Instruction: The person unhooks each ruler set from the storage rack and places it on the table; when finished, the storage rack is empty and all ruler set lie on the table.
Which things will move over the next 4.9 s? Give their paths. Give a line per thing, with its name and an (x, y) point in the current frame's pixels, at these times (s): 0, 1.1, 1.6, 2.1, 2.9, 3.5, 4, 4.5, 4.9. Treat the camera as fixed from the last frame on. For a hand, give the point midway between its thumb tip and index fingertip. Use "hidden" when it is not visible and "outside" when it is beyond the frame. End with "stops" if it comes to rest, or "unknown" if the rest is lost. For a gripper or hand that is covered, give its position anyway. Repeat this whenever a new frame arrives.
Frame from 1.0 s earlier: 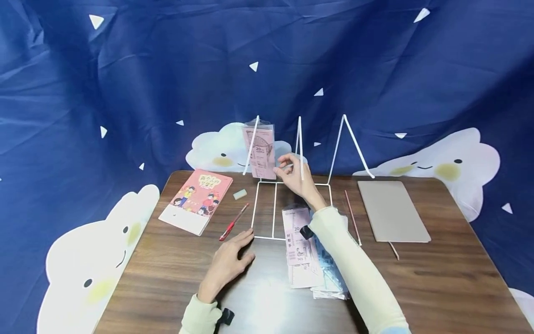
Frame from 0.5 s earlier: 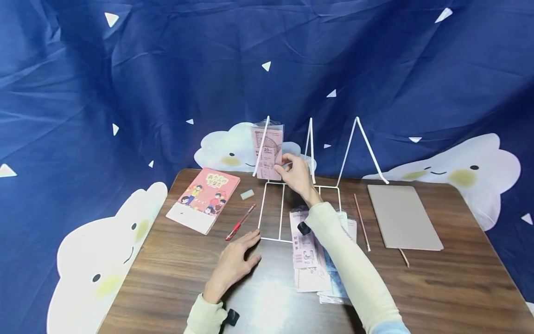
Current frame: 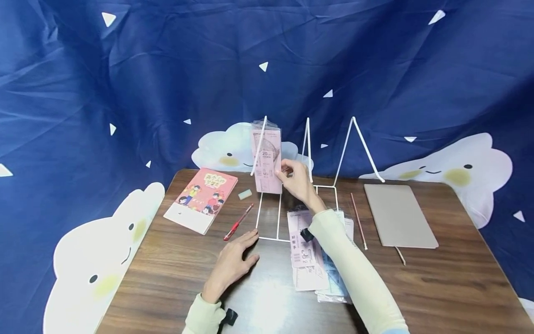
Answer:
pink packaged ruler set: (267, 161) (269, 199) (268, 220) (270, 231) (312, 258) (313, 260) (312, 265) stops
right hand: (284, 172) (285, 209) (286, 230) (290, 242) (324, 266) (328, 259) (313, 214) (289, 169) (283, 162)

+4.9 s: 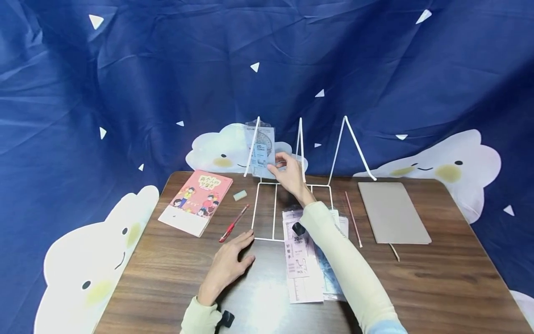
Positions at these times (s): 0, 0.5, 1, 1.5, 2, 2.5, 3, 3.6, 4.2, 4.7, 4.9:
blue packaged ruler set: (262, 152) (262, 152) (261, 156) (262, 165) (261, 178) (258, 193) (256, 213) (256, 230) (283, 237) (319, 248) (324, 250)
right hand: (277, 162) (275, 161) (276, 164) (276, 176) (276, 189) (273, 202) (273, 221) (272, 237) (300, 249) (331, 258) (336, 259)

